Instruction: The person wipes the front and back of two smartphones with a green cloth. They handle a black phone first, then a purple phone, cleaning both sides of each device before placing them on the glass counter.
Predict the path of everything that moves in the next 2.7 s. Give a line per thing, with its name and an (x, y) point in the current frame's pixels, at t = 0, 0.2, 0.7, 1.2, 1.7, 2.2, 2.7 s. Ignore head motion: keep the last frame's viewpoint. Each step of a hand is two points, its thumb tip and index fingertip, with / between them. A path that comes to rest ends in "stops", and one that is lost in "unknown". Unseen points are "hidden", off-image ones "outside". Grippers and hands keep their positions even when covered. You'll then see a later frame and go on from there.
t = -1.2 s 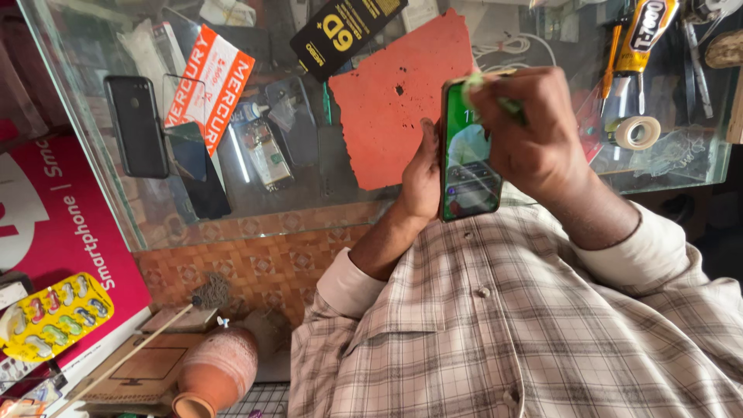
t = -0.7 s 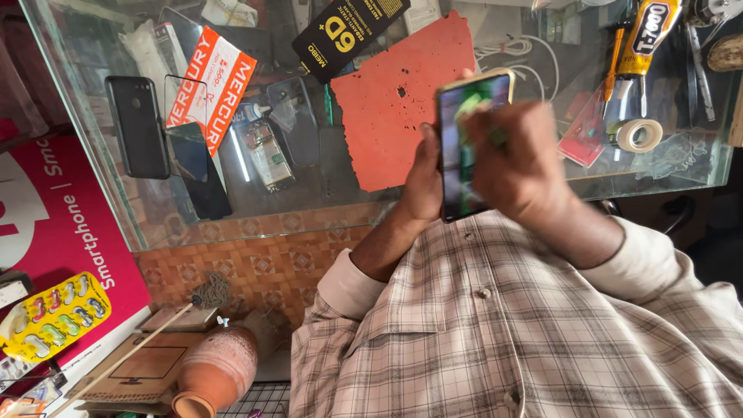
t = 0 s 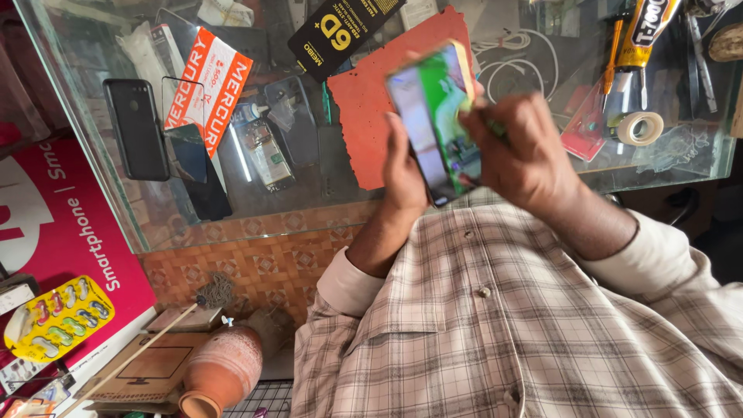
smartphone with gold-edged case: (435, 123) (411, 108) (435, 121) (482, 130) (502, 131) (597, 107) hidden
green cloth: (476, 116) (458, 169) (535, 49) (579, 40) stops
left hand: (385, 122)/(436, 91) (355, 109)/(418, 66) (378, 108)/(451, 85) (430, 103)/(465, 114) (440, 101)/(477, 109) (414, 94)/(427, 73) (407, 93)/(412, 71)
right hand: (490, 136)/(468, 115) (470, 189)/(449, 174) (563, 85)/(554, 68) (536, 122)/(465, 127) (573, 122)/(473, 128) (682, 124)/(604, 87) outside

